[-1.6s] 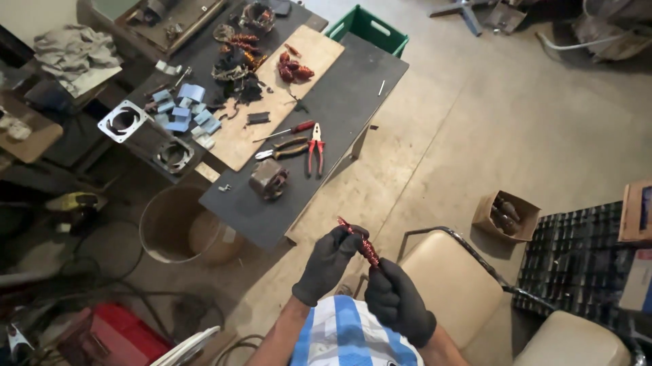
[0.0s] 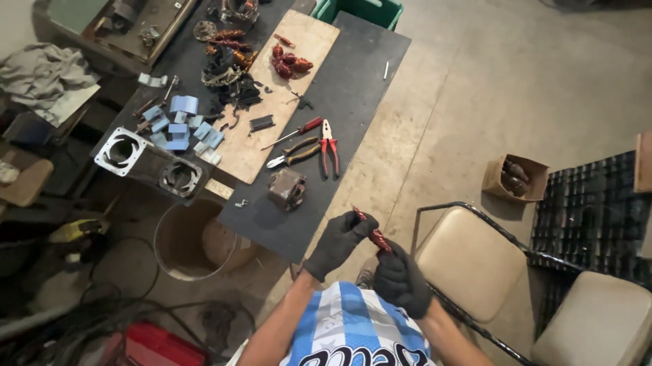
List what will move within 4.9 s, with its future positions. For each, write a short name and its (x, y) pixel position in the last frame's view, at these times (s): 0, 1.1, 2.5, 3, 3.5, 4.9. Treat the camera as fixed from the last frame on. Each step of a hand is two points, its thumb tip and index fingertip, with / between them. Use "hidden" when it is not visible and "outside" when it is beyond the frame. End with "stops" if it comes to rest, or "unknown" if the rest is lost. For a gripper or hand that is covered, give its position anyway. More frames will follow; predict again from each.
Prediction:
coiled copper wire bundle: (375, 234) (351, 221) (355, 215) (354, 187) (348, 179) (326, 180)
left hand: (373, 221)/(372, 228) (347, 205)/(343, 216) (360, 205)/(355, 216) (344, 168)/(342, 185) (332, 161)/(336, 177) (318, 157)/(319, 173)
right hand: (387, 242)/(400, 266) (360, 220)/(361, 240) (368, 211)/(355, 231) (364, 191)/(375, 206) (352, 189)/(354, 198) (329, 176)/(335, 190)

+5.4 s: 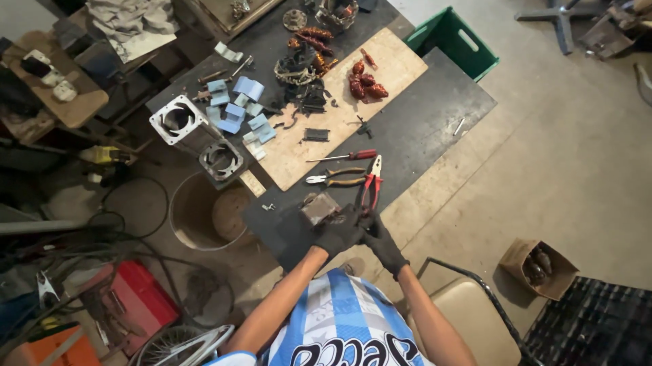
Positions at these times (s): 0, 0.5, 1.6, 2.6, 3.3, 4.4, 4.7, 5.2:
coiled copper wire bundle: (367, 223) (360, 237) (377, 270) (366, 253) (345, 226) (348, 259) (352, 247) (398, 354)
left hand: (374, 220)/(367, 217) (326, 202)/(306, 184) (333, 218)/(319, 196) (316, 193)/(314, 190) (300, 189)/(295, 189) (314, 196)/(316, 192) (313, 192)/(311, 190) (304, 197)/(307, 203)
right hand: (352, 233)/(357, 216) (347, 236)/(349, 228) (371, 258)/(375, 265) (353, 244)/(359, 248) (335, 221)/(342, 222) (334, 252)/(339, 256) (338, 244)/(345, 247) (388, 338)/(395, 339)

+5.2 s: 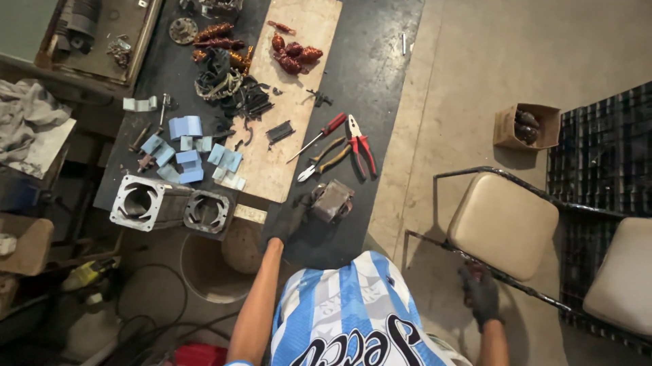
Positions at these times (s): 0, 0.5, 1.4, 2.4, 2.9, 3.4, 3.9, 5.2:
coiled copper wire bundle: (473, 274) (397, 234) (371, 201) (360, 204) (352, 194) (408, 225) (403, 221) (367, 202)
left hand: (309, 195)/(314, 199) (314, 193)/(314, 195) (310, 205)/(309, 204) (314, 201)/(309, 205) (305, 201)/(301, 205) (315, 201)/(312, 202) (314, 201)/(313, 203) (302, 201)/(301, 204)
right hand: (456, 267)/(462, 264) (385, 236)/(389, 223) (362, 201)/(367, 199) (350, 207)/(356, 201) (342, 198)/(342, 193) (400, 226)/(402, 226) (395, 222)/(398, 210) (356, 204)/(359, 203)

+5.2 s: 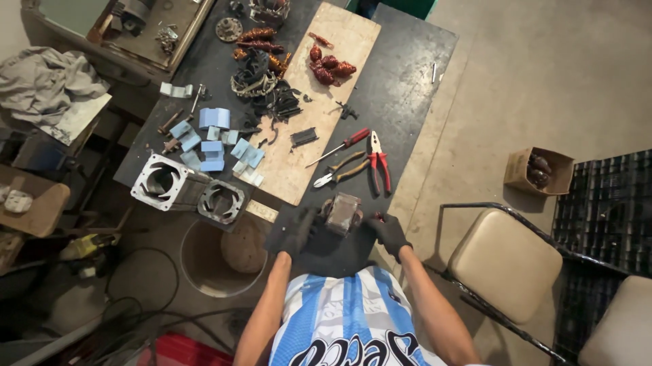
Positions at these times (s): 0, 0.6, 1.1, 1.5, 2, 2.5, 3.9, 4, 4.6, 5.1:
coiled copper wire bundle: (379, 219) (366, 210) (366, 210) (393, 238) (372, 227) (421, 240) (371, 215) (366, 215) (371, 217) (434, 250)
left hand: (316, 207)/(314, 210) (328, 200)/(325, 203) (323, 204)/(315, 203) (326, 216)/(325, 211) (323, 209)/(320, 206) (317, 206)/(311, 203) (326, 200)/(319, 201) (333, 202)/(324, 204) (323, 202)/(322, 200) (319, 208)/(316, 206)
right hand: (368, 219)/(371, 219) (356, 213)/(359, 210) (354, 211)/(356, 207) (378, 237)/(380, 238) (359, 230)/(362, 229) (411, 237)/(413, 239) (355, 211)/(359, 211) (353, 211)/(356, 212) (356, 213)/(360, 212) (421, 244)/(424, 242)

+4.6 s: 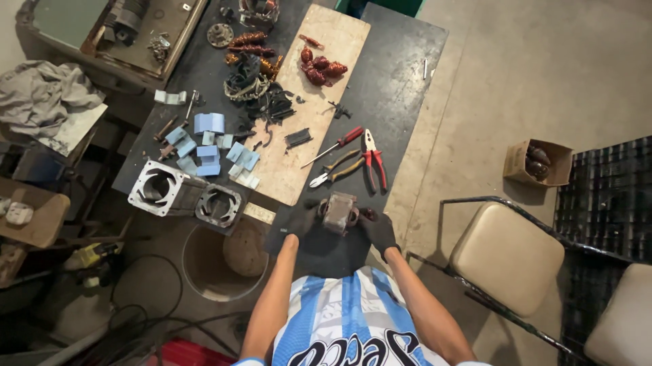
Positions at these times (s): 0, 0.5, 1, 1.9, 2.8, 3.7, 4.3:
coiled copper wire bundle: (368, 215) (433, 245) (366, 226) (389, 223) (361, 213) (374, 224) (380, 215)
left hand: (320, 202)/(319, 200) (316, 207)/(314, 206) (315, 206)/(317, 209) (316, 207)/(318, 209) (319, 196)/(312, 197) (325, 207)/(326, 208) (330, 207)/(332, 204)
right hand: (352, 210)/(357, 210) (419, 239)/(423, 238) (354, 225)/(361, 215) (378, 227)/(377, 224) (348, 208)/(349, 205) (352, 219)/(361, 212) (364, 211)/(368, 210)

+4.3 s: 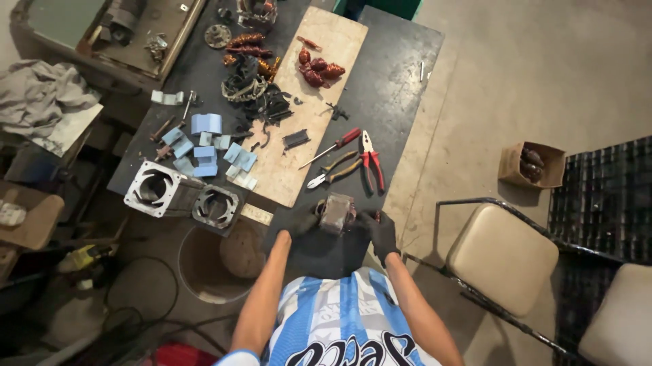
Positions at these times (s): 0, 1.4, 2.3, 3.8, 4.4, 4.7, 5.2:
coiled copper wire bundle: (375, 217) (362, 219) (371, 217) (365, 222) (363, 222) (366, 222) (371, 213)
left hand: (325, 209)/(328, 206) (323, 210)/(309, 208) (321, 215)/(322, 204) (315, 212)/(306, 212) (319, 215)/(321, 212) (320, 216)/(319, 219) (321, 209)/(318, 222)
right hand: (359, 213)/(363, 211) (342, 218)/(346, 215) (350, 208)/(354, 213) (347, 218)/(347, 215) (337, 221)/(343, 214) (348, 215)/(353, 217) (355, 213)/(360, 214)

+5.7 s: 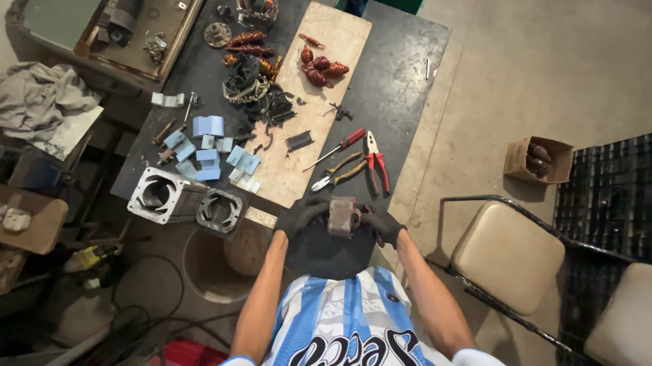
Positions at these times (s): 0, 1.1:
coiled copper wire bundle: (368, 210) (393, 221)
right hand: (351, 218)/(350, 212) (386, 217)/(387, 218)

